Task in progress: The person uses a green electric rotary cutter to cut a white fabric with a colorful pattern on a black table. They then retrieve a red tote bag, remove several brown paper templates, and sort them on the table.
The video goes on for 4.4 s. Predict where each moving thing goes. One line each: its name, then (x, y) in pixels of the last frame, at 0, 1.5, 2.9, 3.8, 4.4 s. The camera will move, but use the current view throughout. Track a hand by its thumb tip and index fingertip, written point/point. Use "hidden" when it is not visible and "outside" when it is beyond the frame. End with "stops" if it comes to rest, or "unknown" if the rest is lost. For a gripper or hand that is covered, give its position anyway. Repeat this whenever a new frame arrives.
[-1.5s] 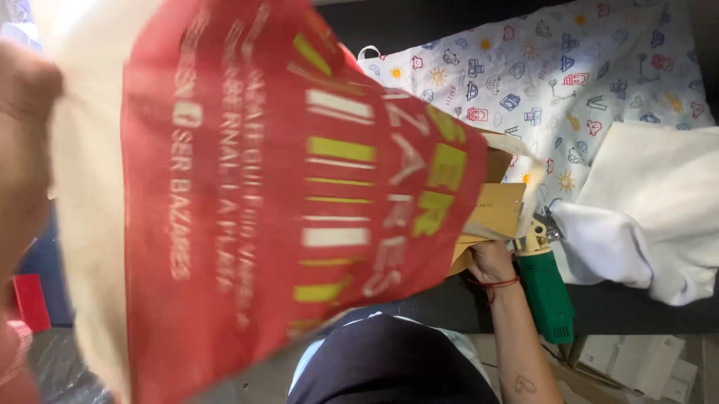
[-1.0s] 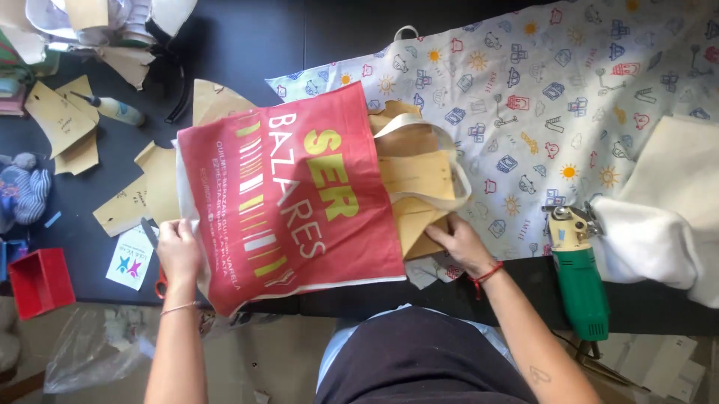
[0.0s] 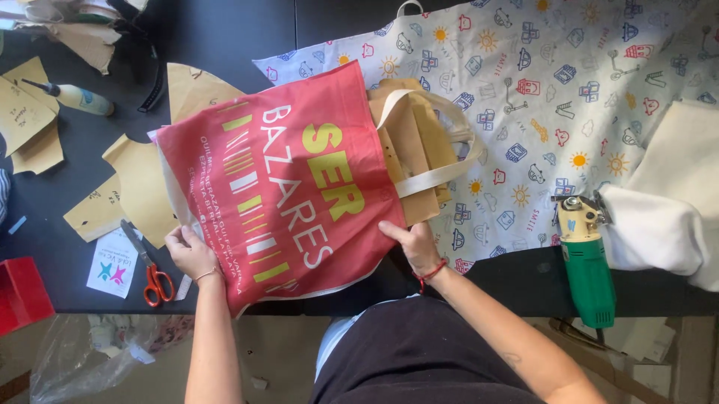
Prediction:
red tote bag: (283, 189) (286, 184) (259, 162) (274, 170) (276, 174)
large brown paper template with folded end: hidden hidden (569, 133) (537, 133) (537, 133)
left hand: (182, 228)/(183, 229) (169, 223)/(186, 227) (62, 173)/(84, 191) (393, 188)/(382, 169) (279, 221)/(226, 221)
right hand: (387, 238)/(399, 215) (380, 186)/(385, 170) (532, 195)/(535, 206) (535, 210)/(537, 211) (508, 188)/(525, 175)

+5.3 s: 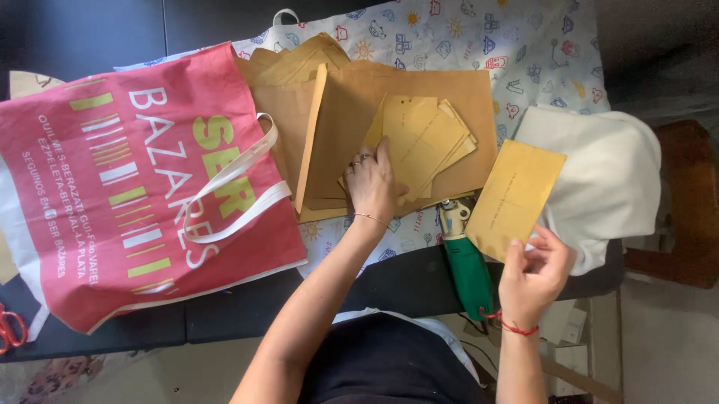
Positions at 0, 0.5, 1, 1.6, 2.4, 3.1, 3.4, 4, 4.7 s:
small rectangular tan paper template: hidden (391, 262) (372, 275) (372, 275) (372, 275) (369, 285) (365, 276) (373, 298) (373, 289)
rectangular tan paper template with writing: (425, 148) (425, 148) (412, 149) (386, 227) (375, 250) (390, 237) (374, 257) (380, 298) (376, 287)
rectangular tan paper template with punched holes: (404, 132) (404, 132) (404, 132) (404, 132) (404, 132) (404, 132) (404, 132) (402, 140) (389, 270)
left hand: (402, 193)/(381, 139) (353, 255)/(343, 248) (338, 262)/(331, 238) (317, 241)/(333, 222) (347, 277)/(332, 251) (333, 288)/(331, 282) (330, 278)/(318, 271) (342, 293)/(341, 289) (335, 294)/(334, 286)
right hand: (518, 243)/(540, 229) (487, 174)/(487, 158) (434, 155)/(452, 121) (414, 238)/(420, 228) (415, 246)/(417, 230) (431, 234)/(431, 234) (414, 266)/(399, 246) (410, 175)/(435, 142) (404, 233)/(397, 220)

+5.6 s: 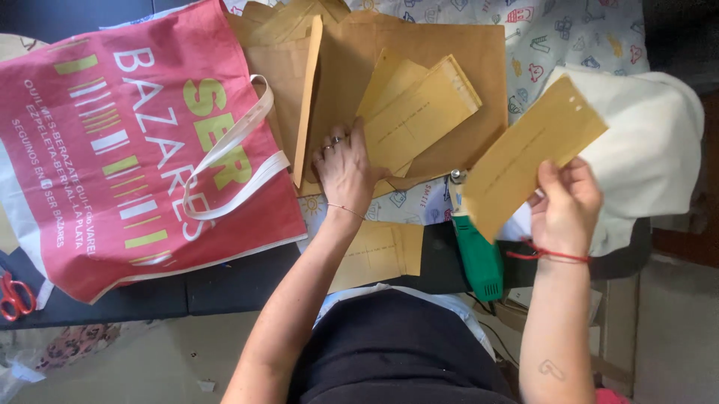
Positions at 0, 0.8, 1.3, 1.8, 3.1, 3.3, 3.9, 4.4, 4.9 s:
long tan paper template with taped end: (531, 155) (370, 129) (370, 137) (520, 171) (457, 184) (453, 184) (436, 172) (445, 175) (461, 175)
bunch of long tan paper templates: (418, 118) (418, 118) (418, 118) (418, 118) (418, 118) (418, 118) (409, 130) (421, 138) (434, 154)
short tan paper template: hidden (413, 178) (371, 243) stops
left hand: (391, 178)/(356, 121) (311, 160)/(304, 154) (315, 167)/(305, 157) (392, 177)/(368, 159) (374, 182)/(354, 145) (368, 181)/(357, 159) (379, 192)/(362, 150) (391, 190)/(387, 173) (386, 187)/(379, 180)
right hand: (544, 163)/(554, 156) (436, 200)/(442, 199) (426, 282)/(420, 279) (507, 177)/(512, 171) (464, 184)/(464, 173) (455, 182)/(453, 171) (437, 172)/(438, 177) (447, 175)/(443, 171) (461, 179)/(471, 162)

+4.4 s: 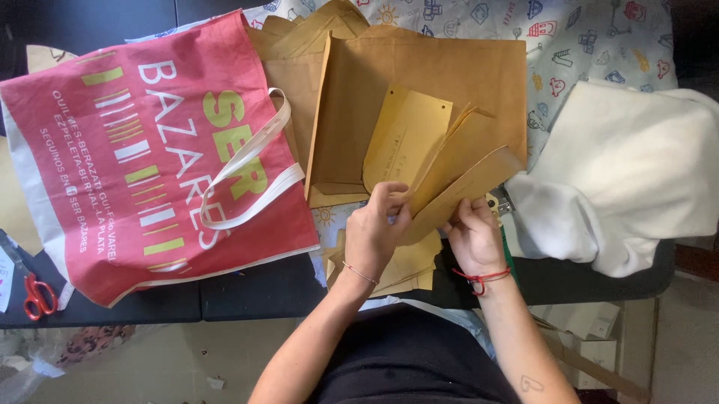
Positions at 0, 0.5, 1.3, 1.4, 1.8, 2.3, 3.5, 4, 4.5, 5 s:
long tan paper template with taped end: (461, 193) (477, 194) (466, 201) (469, 203) (536, 199) (530, 201) (563, 93) stops
bunch of long tan paper templates: (438, 159) (450, 174) (440, 177) (442, 177) (520, 176) (536, 175) (556, 100) stops
left hand: (405, 208)/(402, 191) (400, 206)/(393, 198) (406, 212)/(383, 194) (404, 216)/(383, 194) (365, 257)/(355, 216) (356, 203)/(321, 212) (353, 238)/(354, 237) (354, 276)/(343, 249) (339, 271)/(336, 268) (352, 316)/(339, 295)
right hand: (463, 194)/(458, 190) (477, 199)/(488, 182) (466, 204)/(472, 185) (467, 207)/(475, 190) (518, 201)/(534, 180) (520, 203)/(517, 188) (595, 53)/(627, 9) (422, 286)/(449, 240) (409, 288)/(431, 246) (390, 268)/(391, 272)

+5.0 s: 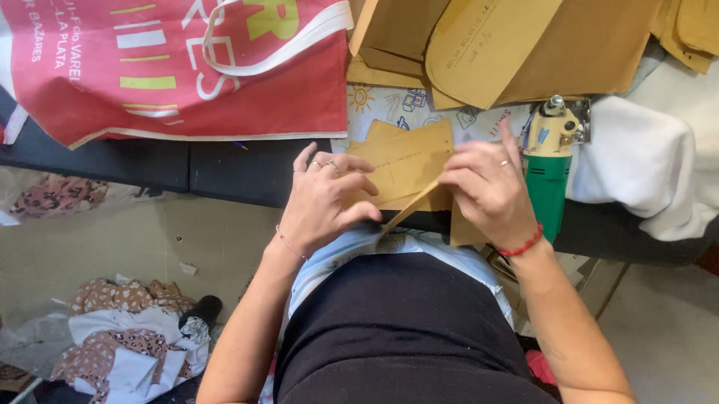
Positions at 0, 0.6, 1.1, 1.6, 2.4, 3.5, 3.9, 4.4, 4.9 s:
stack of small tan paper templates: (402, 163) (402, 163) (402, 163) (402, 163) (402, 163) (402, 163) (402, 163) (385, 173) (390, 171)
left hand: (386, 218)/(368, 194) (326, 175)/(328, 163) (328, 174)/(340, 166) (384, 183)/(363, 122) (322, 187)/(312, 183) (289, 198)/(299, 198) (302, 197)/(308, 193) (323, 177)/(320, 159) (296, 161)/(291, 152)
right hand: (440, 174)/(441, 178) (509, 134)/(506, 136) (460, 164)/(451, 172) (593, 122)/(639, 101) (418, 143)/(408, 127) (486, 108)/(477, 136) (369, 155)/(348, 133) (440, 151)/(425, 142) (453, 164)/(458, 140)

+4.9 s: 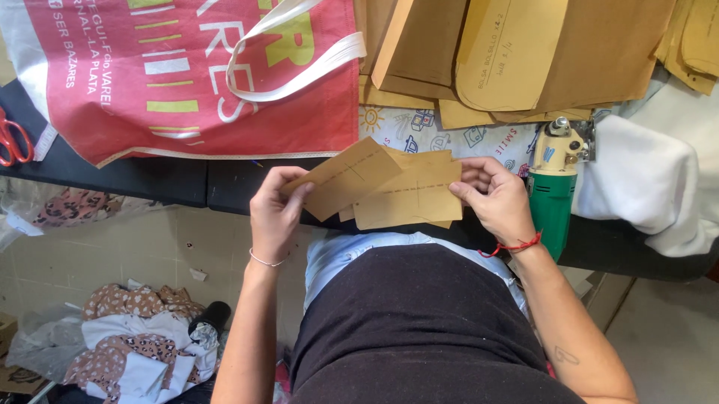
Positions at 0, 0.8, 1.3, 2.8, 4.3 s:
large brown paper template with folded end: (522, 36) (522, 36) (522, 36) (522, 36) outside
yellow paper template with rounded end: (508, 43) (508, 43) (508, 43) outside outside
stack of small tan paper templates: (399, 189) (406, 194) (421, 223) (420, 198) (420, 198)
left hand: (310, 181)/(305, 173) (354, 193)/(329, 166) (396, 227)/(369, 192) (481, 88)/(493, 81) (422, 83)/(414, 26)
right hand: (460, 183)/(465, 160) (488, 185)/(492, 160) (461, 214)/(499, 160) outside (634, 75)/(666, 58)

